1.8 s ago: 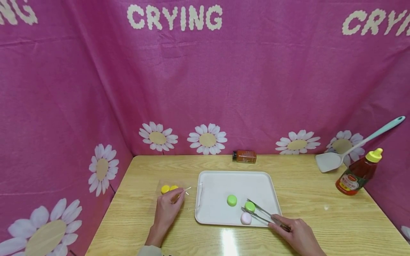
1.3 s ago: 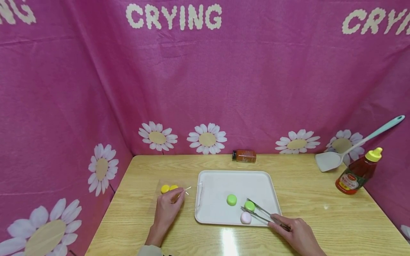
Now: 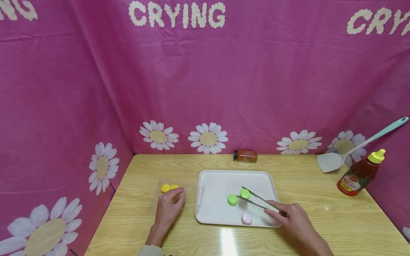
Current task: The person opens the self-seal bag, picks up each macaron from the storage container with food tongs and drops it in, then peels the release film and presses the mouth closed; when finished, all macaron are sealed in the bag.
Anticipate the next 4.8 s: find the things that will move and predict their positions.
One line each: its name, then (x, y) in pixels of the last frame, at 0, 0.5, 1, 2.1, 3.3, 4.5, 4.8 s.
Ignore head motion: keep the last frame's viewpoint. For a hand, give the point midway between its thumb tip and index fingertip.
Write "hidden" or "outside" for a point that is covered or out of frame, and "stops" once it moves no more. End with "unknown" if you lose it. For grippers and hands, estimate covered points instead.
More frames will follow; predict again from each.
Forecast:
metal food tongs: (261, 202) (231, 200) (214, 194) (195, 198) (211, 195) (258, 216) (261, 219)
green macaron: (245, 193) (215, 195) (200, 192) (177, 199) (175, 198) hidden hidden
right hand: (266, 203) (237, 199) (219, 194) (198, 197) (217, 195) (262, 215) (265, 220)

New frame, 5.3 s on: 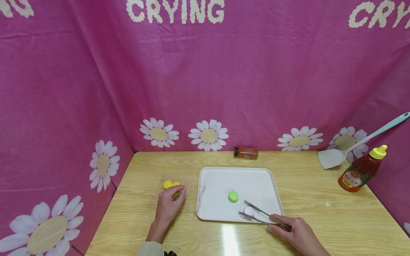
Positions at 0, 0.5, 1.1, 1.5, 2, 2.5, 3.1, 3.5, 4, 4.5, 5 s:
metal food tongs: (263, 217) (268, 216) (269, 217) (270, 218) (269, 211) (245, 203) (210, 194) (202, 191) (201, 190) (217, 195) (243, 199)
pale pink macaron: (249, 211) (250, 209) (251, 209) (250, 209) (249, 201) (225, 197) (195, 190) (188, 187) stops
right hand: (268, 217) (273, 217) (274, 219) (274, 218) (273, 211) (249, 201) (217, 196) (209, 193) (208, 193) (224, 195) (247, 198)

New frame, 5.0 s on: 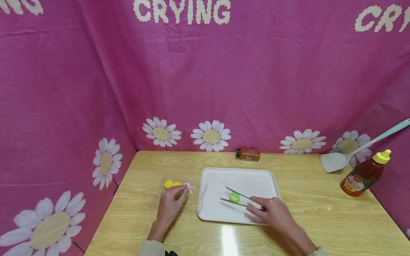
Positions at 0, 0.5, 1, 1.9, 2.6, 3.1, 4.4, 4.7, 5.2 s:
metal food tongs: (244, 201) (252, 205) (254, 205) (254, 205) (241, 198) (217, 196) (199, 194) (200, 194) (212, 194)
green macaron: (234, 198) (234, 198) (234, 198) (234, 197) (221, 190) (200, 192) hidden hidden (187, 197)
right hand: (249, 199) (257, 204) (259, 204) (258, 204) (246, 198) (223, 197) (203, 195) (202, 192) (219, 196)

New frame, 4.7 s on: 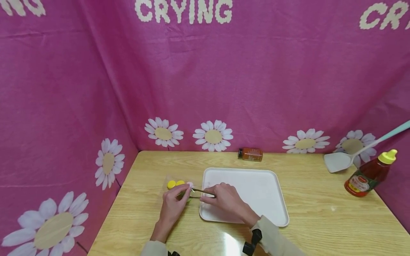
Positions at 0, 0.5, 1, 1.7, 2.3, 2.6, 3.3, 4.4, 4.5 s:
metal food tongs: (202, 194) (215, 195) (262, 190) (306, 192) (307, 192) (309, 193) (312, 202) stops
right hand: (204, 193) (221, 196) (266, 192) (309, 196) (309, 197) (310, 197) (288, 190) (199, 204) (198, 202)

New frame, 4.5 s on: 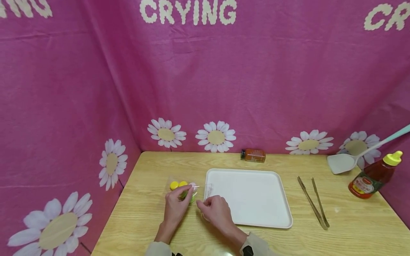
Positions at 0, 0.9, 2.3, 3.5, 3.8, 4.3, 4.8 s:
clear self-seal plastic bag: (186, 191) (195, 196) (219, 230) (236, 230) (241, 223) (247, 215) (246, 216)
green macaron: hidden hidden (215, 247) (235, 241) (243, 237) (249, 235) (248, 241)
green macaron: (192, 198) (194, 202) (221, 236) (237, 229) (246, 230) (254, 231) (254, 234)
pale pink macaron: (193, 187) (196, 191) (211, 228) (226, 224) (235, 225) (243, 228) (244, 230)
left hand: (195, 185) (198, 182) (208, 203) (220, 198) (227, 199) (230, 198) (231, 196)
right hand: (201, 203) (200, 208) (244, 217) (253, 204) (261, 201) (268, 200) (269, 198)

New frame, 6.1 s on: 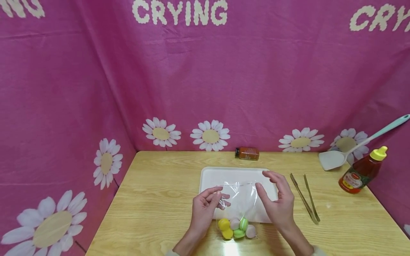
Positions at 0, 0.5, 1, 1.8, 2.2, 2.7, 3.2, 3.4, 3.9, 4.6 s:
left hand: (224, 187) (226, 189) (227, 189) stops
right hand: (260, 177) (227, 189) (226, 188) (225, 187) (227, 186) (227, 187) (231, 187) (233, 188) (240, 184) (255, 178)

